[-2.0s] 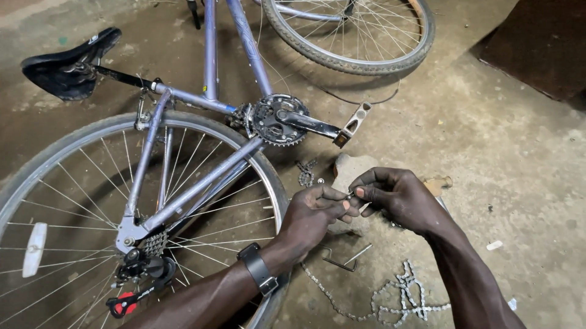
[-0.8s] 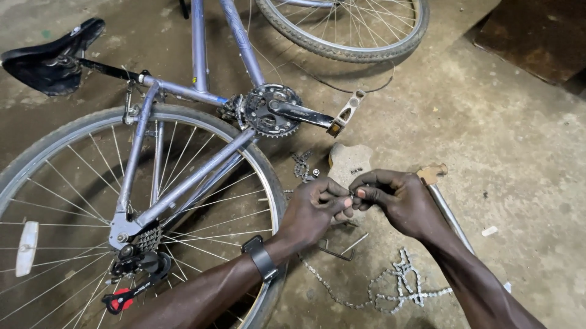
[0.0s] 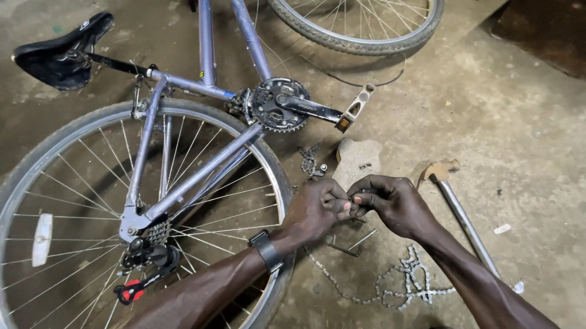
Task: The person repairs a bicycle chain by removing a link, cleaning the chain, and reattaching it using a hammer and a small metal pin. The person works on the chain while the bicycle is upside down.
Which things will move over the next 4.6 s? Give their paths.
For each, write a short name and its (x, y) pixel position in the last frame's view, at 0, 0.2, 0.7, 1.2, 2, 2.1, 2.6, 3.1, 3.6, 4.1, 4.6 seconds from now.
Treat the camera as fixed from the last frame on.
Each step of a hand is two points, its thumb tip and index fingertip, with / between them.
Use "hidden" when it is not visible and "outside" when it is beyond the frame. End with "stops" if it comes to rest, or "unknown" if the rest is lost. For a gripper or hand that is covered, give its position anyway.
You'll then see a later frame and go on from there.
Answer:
dark greasy bicycle chain: (352, 200) (349, 199) (344, 192) (343, 191) (339, 191) (339, 189) (342, 185) (341, 188) (339, 189) (328, 197) (326, 196)
left hand: (343, 196)/(346, 195) (340, 198)/(343, 197) (340, 195)/(340, 192) (337, 194)/(337, 190) (338, 191)/(337, 189) (337, 190)/(336, 189) (335, 189)/(333, 179) (334, 195)/(335, 184) (331, 198)/(334, 187) (318, 189)/(332, 188) (315, 202)/(330, 188)
right hand: (356, 197)/(350, 192) (353, 197)/(347, 190) (352, 190)/(344, 186) (349, 190)/(341, 187) (347, 189)/(338, 185) (345, 189)/(338, 186) (352, 179)/(345, 178) (354, 178)/(347, 177) (349, 190)/(344, 182) stops

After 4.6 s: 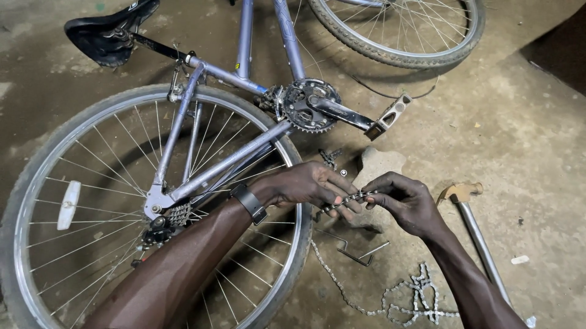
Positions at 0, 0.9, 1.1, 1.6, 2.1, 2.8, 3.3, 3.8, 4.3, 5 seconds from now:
dark greasy bicycle chain: (348, 199) (353, 199) (353, 197) (354, 196) (355, 195) (361, 204) (375, 207) (369, 198) stops
left hand: (338, 202)/(352, 192) (337, 204)/(350, 187) (337, 200)/(348, 187) (348, 194)/(352, 192) (349, 202)/(351, 193) (360, 213)/(360, 203) (371, 214)/(367, 214) (363, 204)/(361, 204) stops
right hand: (370, 199)/(367, 189) (363, 208)/(361, 192) (365, 207)/(364, 189) (365, 202)/(364, 195) (365, 200)/(366, 182) (375, 202)/(374, 199) (389, 209)/(387, 202) (377, 197)/(376, 191) (374, 199)/(376, 194) (471, 227)/(479, 218)

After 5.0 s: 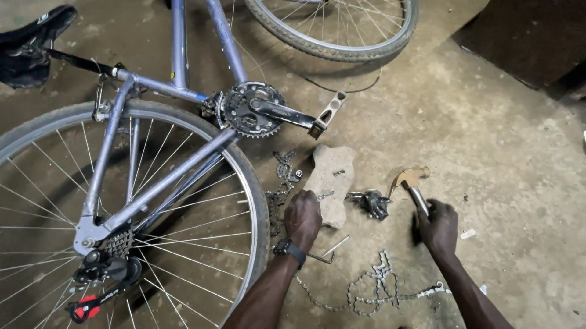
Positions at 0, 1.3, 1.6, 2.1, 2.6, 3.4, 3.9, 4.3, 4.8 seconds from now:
dark greasy bicycle chain: (323, 196) (317, 190) (319, 192) (321, 195) (313, 191) (329, 200) (338, 211) stops
claw hammer with metal handle: (424, 212) (353, 224) (363, 216) (370, 224) (391, 223) (416, 231) (417, 243) stops
left hand: (317, 204)/(313, 203) (310, 202)/(311, 198) (309, 202)/(310, 197) (311, 203)/(311, 200) (305, 200)/(309, 192) (322, 206)/(325, 201) (334, 215)/(340, 224) (335, 214)/(340, 217) (326, 215)/(335, 217)
right hand: (421, 211)/(428, 202) (355, 229)/(355, 208) (363, 224)/(364, 200) (367, 228)/(369, 202) (385, 227)/(391, 206) (411, 227)/(416, 215) (351, 218)/(341, 206) (352, 219)/(344, 207) (360, 213)/(344, 204)

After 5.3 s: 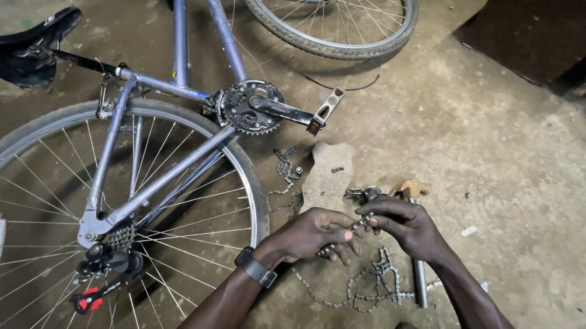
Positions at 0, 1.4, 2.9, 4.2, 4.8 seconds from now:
dark greasy bicycle chain: (352, 228) (372, 225) (372, 232) (351, 220) (340, 219)
left hand: (347, 236)/(354, 231) (366, 234)/(373, 226) (370, 244)/(375, 238) (352, 225)/(362, 223) (341, 219)/(352, 220)
right hand: (374, 219)/(360, 211) (385, 218)/(359, 219) (387, 212)/(370, 228) (368, 199)/(353, 198) (360, 198)/(345, 197)

